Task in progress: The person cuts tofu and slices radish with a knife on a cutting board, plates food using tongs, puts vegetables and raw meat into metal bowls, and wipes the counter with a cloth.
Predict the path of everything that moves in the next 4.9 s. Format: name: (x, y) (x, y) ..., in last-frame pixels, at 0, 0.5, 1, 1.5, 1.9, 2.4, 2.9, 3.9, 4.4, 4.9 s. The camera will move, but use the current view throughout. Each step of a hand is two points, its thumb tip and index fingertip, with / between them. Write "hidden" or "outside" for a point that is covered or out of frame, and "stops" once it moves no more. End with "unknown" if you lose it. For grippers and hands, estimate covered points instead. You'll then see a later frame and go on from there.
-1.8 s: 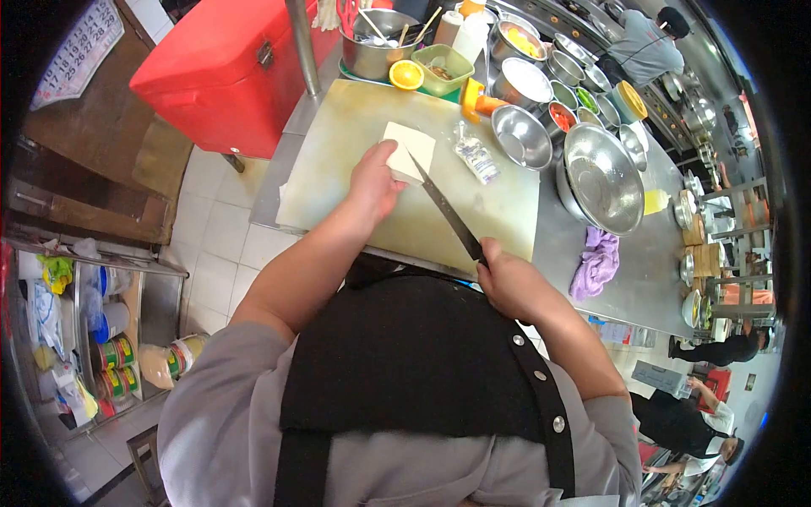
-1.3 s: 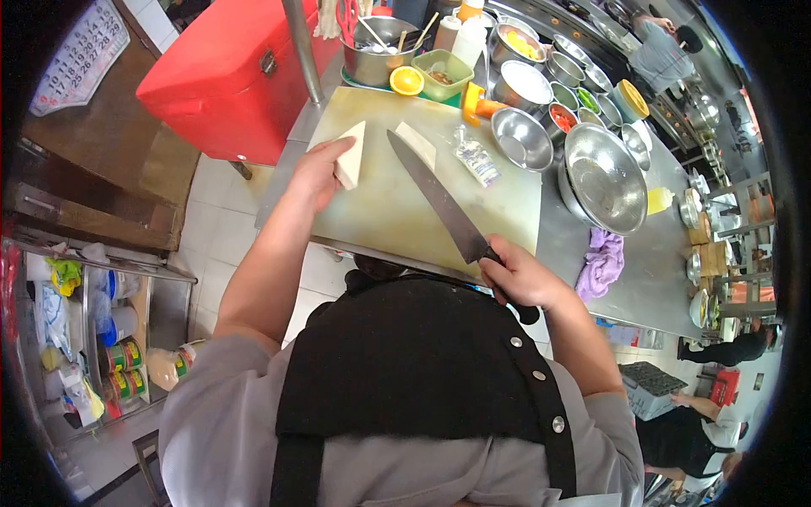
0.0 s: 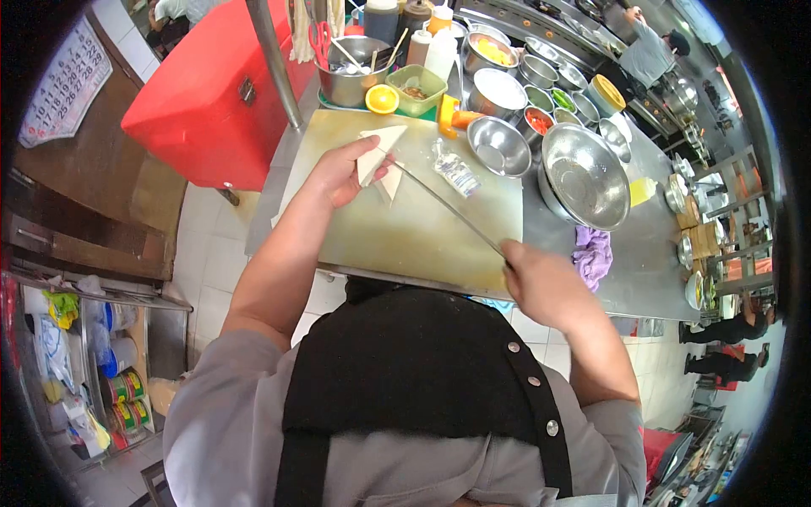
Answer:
black-handled chef's knife: (459, 215) (462, 186) (474, 206) (546, 252) (582, 284) (569, 281) (534, 249) (500, 224) (508, 221) (485, 223)
white tofu piece: (378, 150) (381, 131) (407, 124) (463, 119) (505, 147) (498, 147) stops
white tofu piece: (390, 181) (390, 181) (390, 181) (390, 181) (390, 181) (390, 181) (406, 166) (394, 148) (406, 156) (427, 167)
left hand: (370, 139)/(383, 144) (351, 91)/(391, 107) (376, 80)/(415, 99) (459, 91)/(478, 109) (523, 127)/(513, 120) (452, 129)/(439, 128) (402, 170)/(381, 158) (384, 143)/(384, 150) (387, 154)/(400, 152) (418, 158)/(426, 153)
right hand: (511, 270)/(510, 252) (507, 266)/(512, 242) (512, 275)/(519, 257) (570, 316)/(571, 306) (587, 342)/(584, 336) (577, 336)/(573, 330) (556, 314)/(554, 311) (527, 295)/(523, 285) (531, 296)/(529, 282) (525, 300)/(528, 277)

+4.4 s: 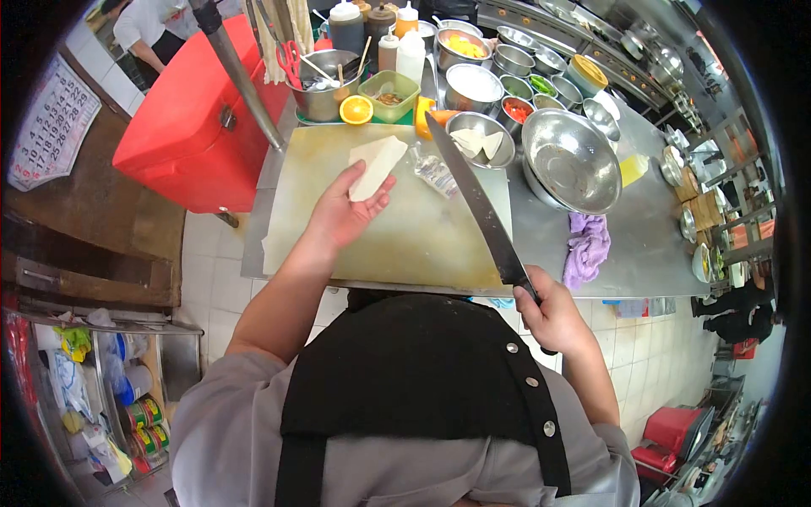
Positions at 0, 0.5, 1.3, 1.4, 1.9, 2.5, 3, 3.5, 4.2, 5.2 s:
black-handled chef's knife: (488, 218) (464, 223) (464, 225) (466, 229) (463, 208) (459, 209) (446, 222) (399, 202) stops
white tofu piece: (375, 166) (397, 174) (412, 171) (411, 168) (365, 145) (385, 135) (383, 124) (280, 171) (317, 170) (416, 114)
clear plastic packet: (435, 174) (435, 174) (435, 174) (435, 174) (435, 174) (435, 174) (435, 174) (435, 174) (461, 149) (487, 157)
left hand: (359, 166)/(373, 162) (389, 166)/(399, 160) (401, 163)/(411, 152) (402, 161)/(412, 151) (334, 116)/(377, 124) (348, 98)/(393, 106) (343, 96)/(387, 103) (254, 155)/(284, 149) (299, 149)/(322, 153) (440, 119)/(430, 121)
right hand: (518, 293)/(515, 278) (511, 297)/(513, 273) (511, 297)/(515, 280) (508, 293)/(513, 279) (509, 294)/(515, 274) (501, 287)/(507, 267) (487, 284)/(493, 274) (444, 216)/(444, 192) (477, 168)/(467, 152) (522, 205)/(514, 204)

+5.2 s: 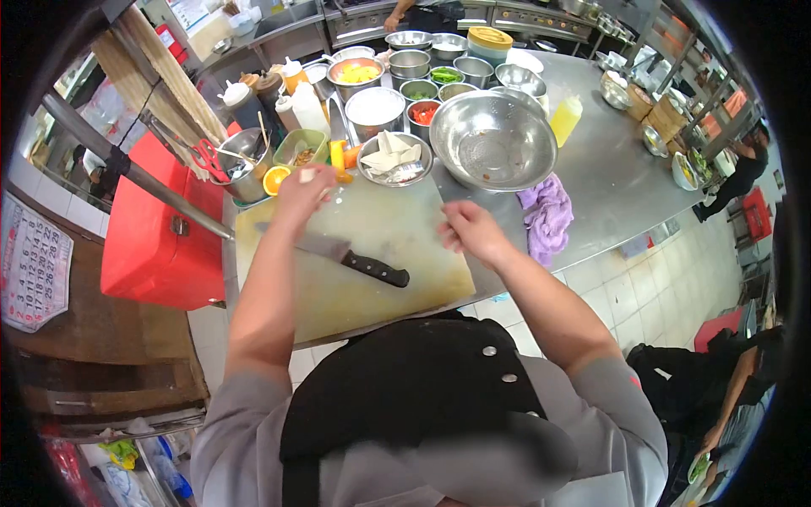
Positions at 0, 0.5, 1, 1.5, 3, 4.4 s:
black-handled chef's knife: (337, 251) (337, 251) (337, 251) (338, 254) (365, 227) (365, 227)
white tofu piece: (390, 158) (390, 158) (251, 234) (253, 221) stops
white tofu piece: (307, 176) (216, 340) (215, 348) (215, 331) (467, 260) (598, 357)
clear plastic packet: (404, 172) (404, 172) (269, 236) (269, 234) hidden hidden
small steel bowl: (394, 160) (395, 165) (257, 227) stops
left hand: (332, 169)/(329, 172) (211, 321)/(216, 320) (198, 328)/(209, 324) (201, 313)/(211, 308) (454, 238)/(450, 228) (593, 357)/(574, 349)
right hand: (448, 211)/(443, 212) (419, 176)/(413, 184) (277, 224)/(280, 234) (375, 282)/(375, 261) (602, 79)/(599, 84) (539, 92)/(538, 94)

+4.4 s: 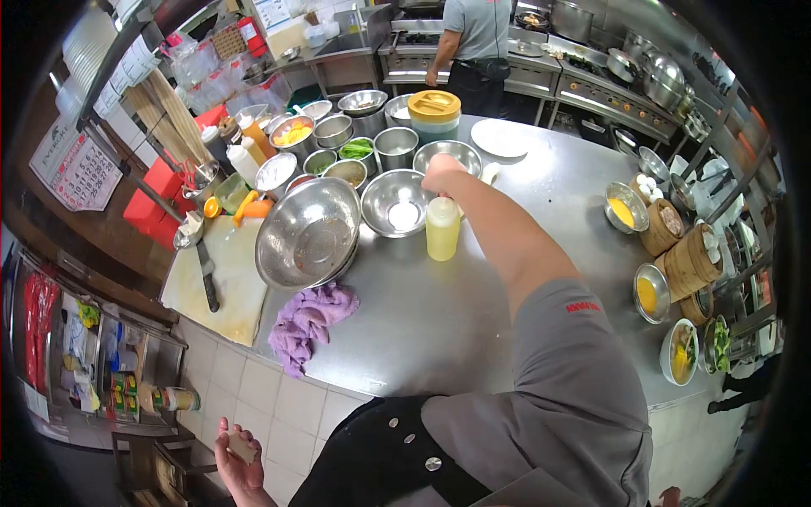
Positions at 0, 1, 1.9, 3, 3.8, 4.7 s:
white tofu piece: (241, 447) (242, 443) (271, 431) (604, 346) (601, 344) (639, 371)
medium steel bowl: (397, 203) (393, 200) (459, 361) (602, 339) (584, 336) (628, 357)
broccoli florets: hidden hidden hidden hidden (723, 336) (633, 354)
left hand: (221, 434)/(223, 420) (225, 428)/(225, 414) (256, 408)/(270, 411) (618, 334)/(614, 314) (586, 343)/(581, 338) (629, 355)/(628, 344)
right hand: (432, 184)/(436, 186) (420, 178)/(429, 179) (498, 374)/(496, 378) (724, 367)/(730, 352) (724, 347)/(725, 336) (719, 341)/(718, 333)

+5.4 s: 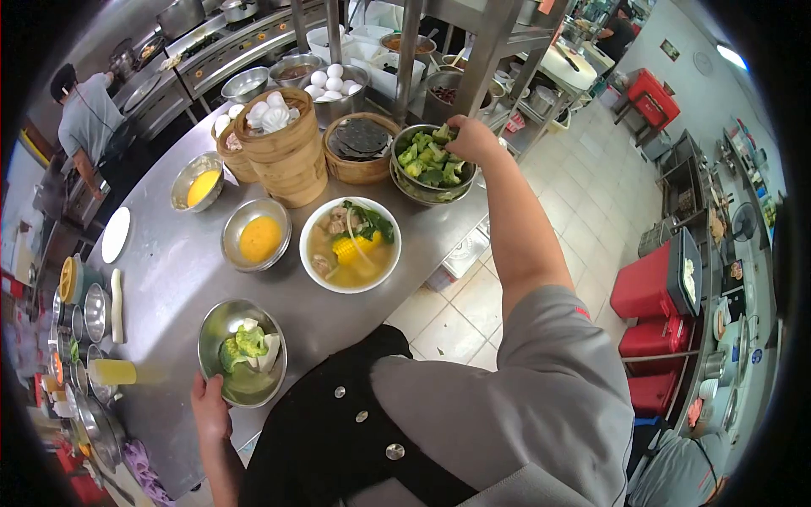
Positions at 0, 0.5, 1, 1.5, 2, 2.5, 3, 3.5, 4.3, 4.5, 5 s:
white tofu piece: (266, 350) (267, 352) (263, 357) (261, 358) (239, 388) (229, 403) (248, 417) (275, 432) (266, 381) (264, 383) (251, 363)
medium steel bowl: (242, 352) (243, 355) (238, 360) (244, 357) (223, 388) (215, 399) (234, 412) (259, 426) (250, 372) (249, 373) (237, 353)
purple cloth: (143, 469) (143, 469) (143, 469) (143, 469) (143, 469) (143, 469) (149, 466) (192, 413) (170, 472) stops
yellow squeeze bottle: (113, 371) (113, 371) (113, 371) (113, 371) (113, 371) (113, 371) (113, 371) (113, 371) (113, 371) (107, 361) (104, 350)
broccoli florets: (243, 346) (244, 348) (241, 355) (241, 354) (222, 386) (214, 402) (230, 414) (253, 425) (249, 374) (248, 376) (235, 355)
broccoli florets: hidden (437, 137) (457, 131) (261, 268) (205, 386) (199, 400) (211, 409) (228, 417) (230, 365) (230, 367) (219, 344)
left hand: (215, 375)/(217, 362) (217, 380)/(219, 367) (218, 384)/(220, 372) (221, 387)/(224, 378) (207, 419)/(209, 408) (185, 479)/(190, 472) (148, 462)/(151, 461) (218, 413)/(208, 397) (129, 390)/(130, 392) (125, 372)/(128, 374) (112, 387)/(113, 386)
right hand: (450, 146)/(451, 123) (452, 145)/(435, 129) (456, 142)/(451, 127) (264, 295)/(241, 273) (257, 353)/(245, 342) (247, 397)/(264, 400) (269, 412)/(273, 411) (306, 433)/(303, 426) (287, 379)/(291, 383) (284, 379)/(289, 383) (269, 363)/(273, 366)

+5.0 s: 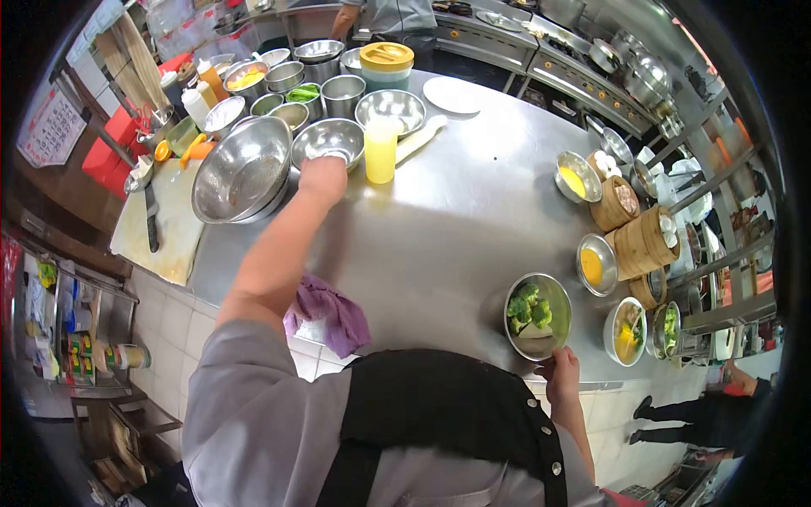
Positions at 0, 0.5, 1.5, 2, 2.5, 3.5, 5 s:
white tofu piece: (535, 332) (534, 331) (527, 320) (528, 301) (528, 301) (528, 301) hidden
medium steel bowl: (537, 317) (538, 315) (529, 305) (534, 282) stops
medium steel bowl: (328, 144) (328, 153) (318, 115) (400, 191) (480, 284) (483, 283) (645, 304)
steel bowl of broccoli: (668, 330) (668, 330) (668, 330) (668, 330) (669, 332) (666, 282) (666, 282)
broccoli florets: (530, 314) (530, 313) (522, 302) (517, 278) (517, 278) (517, 278) hidden
broccoli florets: (527, 295) (527, 293) (517, 284) (509, 266) (509, 266) (509, 266) hidden
left hand: (337, 174)/(334, 173) (361, 147)/(349, 156) (294, 86)/(304, 102) (373, 195)/(375, 188) (477, 322)/(478, 304) (485, 330)/(470, 318) (644, 309)/(637, 305)
right hand: (555, 348)/(550, 350) (554, 344)/(548, 347) (547, 335)/(540, 337) (559, 347)/(548, 352) (685, 356)/(683, 360) (664, 333)/(672, 314) (665, 329)/(672, 318)

